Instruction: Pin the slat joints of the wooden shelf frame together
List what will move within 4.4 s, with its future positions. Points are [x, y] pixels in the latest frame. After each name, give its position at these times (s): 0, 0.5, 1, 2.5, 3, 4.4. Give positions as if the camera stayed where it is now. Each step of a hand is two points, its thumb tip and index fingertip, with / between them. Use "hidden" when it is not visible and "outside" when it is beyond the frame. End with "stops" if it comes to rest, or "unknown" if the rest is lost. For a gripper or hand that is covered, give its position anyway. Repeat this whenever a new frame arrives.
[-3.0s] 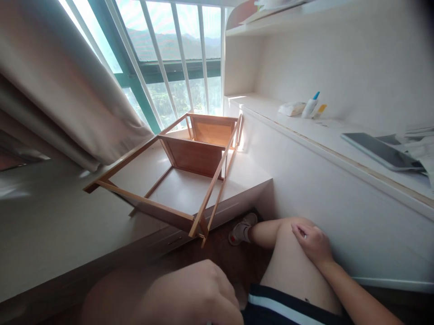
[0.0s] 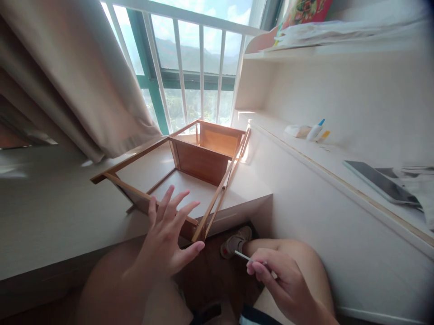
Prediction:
small metal screwdriver: [251, 261] [229, 245] [221, 239] [217, 236] stops
left hand: [202, 239]/[199, 206] [203, 236]/[195, 216] [198, 230]/[195, 222] stops
right hand: [256, 265]/[253, 275] [234, 251]/[231, 261] [224, 244]/[222, 252] [218, 239]/[213, 250] [219, 233]/[210, 249] [221, 244]/[215, 239]

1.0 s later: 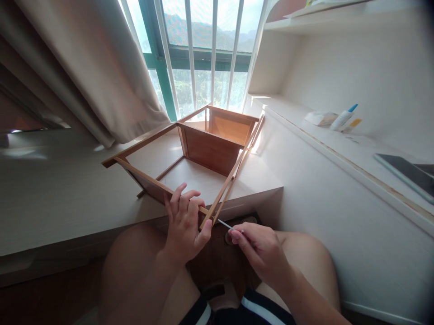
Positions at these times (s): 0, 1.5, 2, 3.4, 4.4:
right hand: [235, 234]/[232, 242] [229, 229]/[223, 239] [230, 223]/[220, 238] [231, 234]/[225, 228] [228, 231]/[224, 248]

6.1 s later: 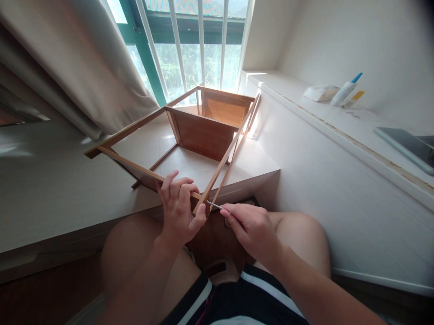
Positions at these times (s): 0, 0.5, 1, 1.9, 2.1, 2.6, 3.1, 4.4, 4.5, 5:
right hand: [226, 215]/[219, 213] [222, 215]/[219, 225] [224, 205]/[214, 222] [225, 215]/[218, 220] [226, 215]/[220, 213] [225, 217]/[220, 216] [224, 215]/[220, 214] [224, 203]/[216, 222] [224, 203]/[216, 222] [228, 206]/[220, 224]

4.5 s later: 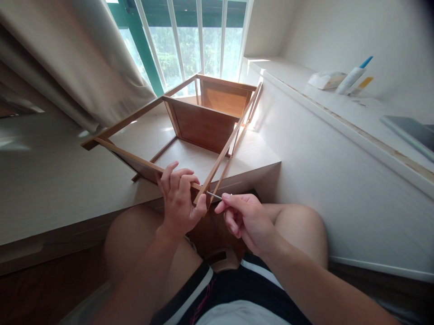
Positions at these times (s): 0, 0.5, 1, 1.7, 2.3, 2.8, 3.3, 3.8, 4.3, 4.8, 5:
right hand: [225, 194]/[216, 212] [228, 196]/[220, 214] [224, 205]/[224, 216] [224, 207]/[221, 210] [223, 207]/[221, 210] [222, 203]/[219, 215] [223, 202]/[219, 214] [223, 203]/[223, 215] [224, 206]/[221, 209] stops

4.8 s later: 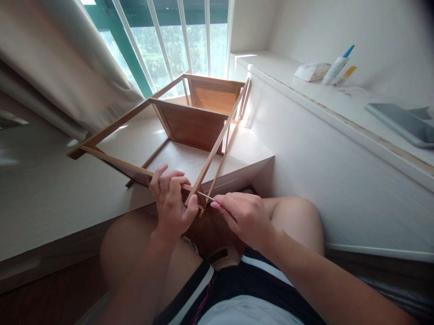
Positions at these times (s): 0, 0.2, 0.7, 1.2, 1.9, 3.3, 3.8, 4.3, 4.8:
right hand: [216, 206]/[214, 208] [215, 207]/[213, 208] [213, 202]/[212, 209] [214, 195]/[211, 212] [217, 193]/[214, 212] [213, 194]/[207, 214] [215, 195]/[212, 215] [213, 201]/[214, 217] [212, 204]/[222, 218]

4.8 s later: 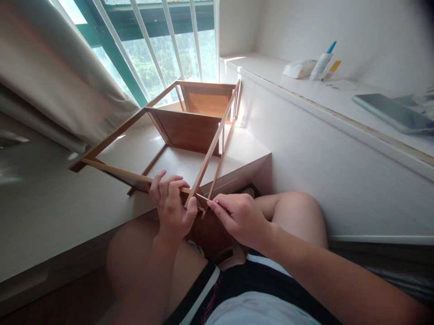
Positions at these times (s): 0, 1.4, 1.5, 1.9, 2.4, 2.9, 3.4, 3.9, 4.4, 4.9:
right hand: [211, 205]/[221, 218] [210, 194]/[210, 215] [211, 193]/[211, 215] [213, 194]/[215, 215] [211, 201]/[216, 216] [212, 207]/[219, 212] [212, 205]/[214, 204] [211, 202]/[214, 214] [210, 194]/[210, 215] [211, 198]/[212, 215]

